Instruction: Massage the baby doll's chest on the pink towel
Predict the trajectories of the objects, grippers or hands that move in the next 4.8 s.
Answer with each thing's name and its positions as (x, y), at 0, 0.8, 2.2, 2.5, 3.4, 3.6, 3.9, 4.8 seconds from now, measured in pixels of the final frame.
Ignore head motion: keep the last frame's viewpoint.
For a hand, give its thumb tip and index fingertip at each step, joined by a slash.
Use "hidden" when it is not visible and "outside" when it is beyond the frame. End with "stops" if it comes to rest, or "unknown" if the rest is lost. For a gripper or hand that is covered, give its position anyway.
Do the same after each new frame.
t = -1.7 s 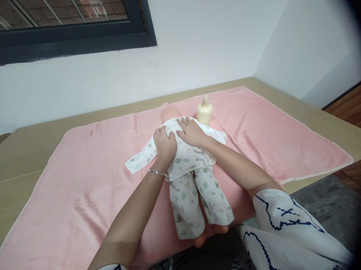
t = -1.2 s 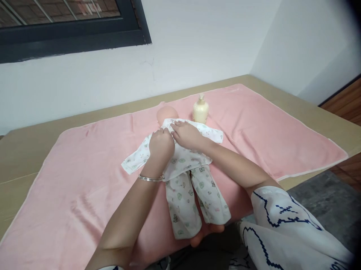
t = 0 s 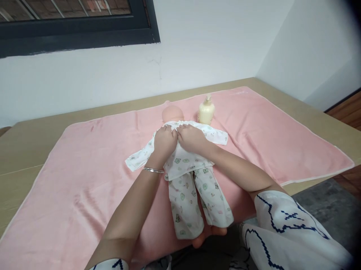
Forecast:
right hand: (179, 133)/(178, 135) (180, 129)/(177, 125) (181, 129)/(178, 127) (181, 129)/(177, 125) (180, 128)/(176, 124) (179, 130)/(177, 126) (177, 134)/(174, 131) (180, 128)/(177, 124)

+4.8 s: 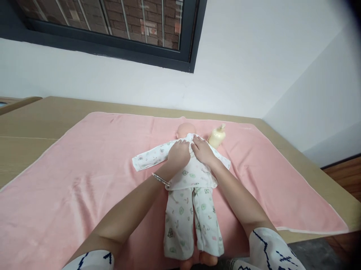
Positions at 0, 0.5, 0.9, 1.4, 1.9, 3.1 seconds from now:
baby doll in white patterned pajamas: (191, 181) (190, 182) (190, 182) (189, 182) (189, 181) (188, 174)
left hand: (186, 147)/(189, 144) (185, 143)/(185, 141) (185, 143)/(185, 141) (183, 141)/(186, 139) (180, 139)/(183, 136) (213, 140)/(215, 138)
right hand: (192, 144)/(189, 139) (189, 147)/(187, 139) (190, 146)/(187, 138) (191, 146)/(190, 134) (189, 148)/(185, 139) (231, 129)/(227, 118)

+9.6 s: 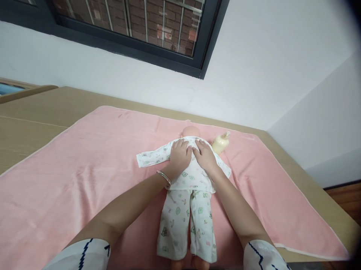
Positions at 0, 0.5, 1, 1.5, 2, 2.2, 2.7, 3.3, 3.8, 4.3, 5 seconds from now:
left hand: (189, 146)/(190, 143) (192, 153)/(190, 143) (190, 150)/(188, 142) (189, 148)/(187, 141) (188, 147)/(187, 142) (188, 147)/(186, 141) (190, 148)/(187, 141) (189, 149)/(189, 146) (189, 150)/(190, 150) (191, 153)/(193, 148) (188, 147)/(187, 141)

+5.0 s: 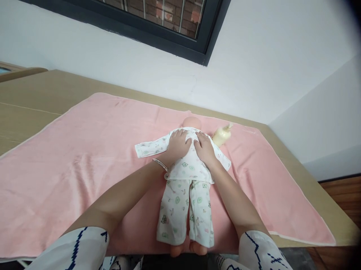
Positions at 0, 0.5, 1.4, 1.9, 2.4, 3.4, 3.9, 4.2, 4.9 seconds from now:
left hand: (188, 138)/(187, 133) (191, 144)/(190, 137) (187, 141)/(187, 143) (189, 140)/(190, 138) (189, 144)/(192, 144) (186, 136)/(186, 138) (189, 141)/(187, 137) (189, 147)/(190, 141) (217, 119)/(223, 122)

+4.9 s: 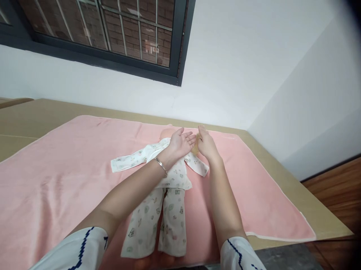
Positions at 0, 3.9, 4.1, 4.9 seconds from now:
left hand: (184, 128)/(193, 131) (162, 162)/(180, 152) (155, 140)/(164, 139) (156, 143)/(163, 146)
right hand: (200, 139)/(196, 125) (165, 166)/(175, 133) (162, 149)/(163, 137) (163, 157)/(162, 147)

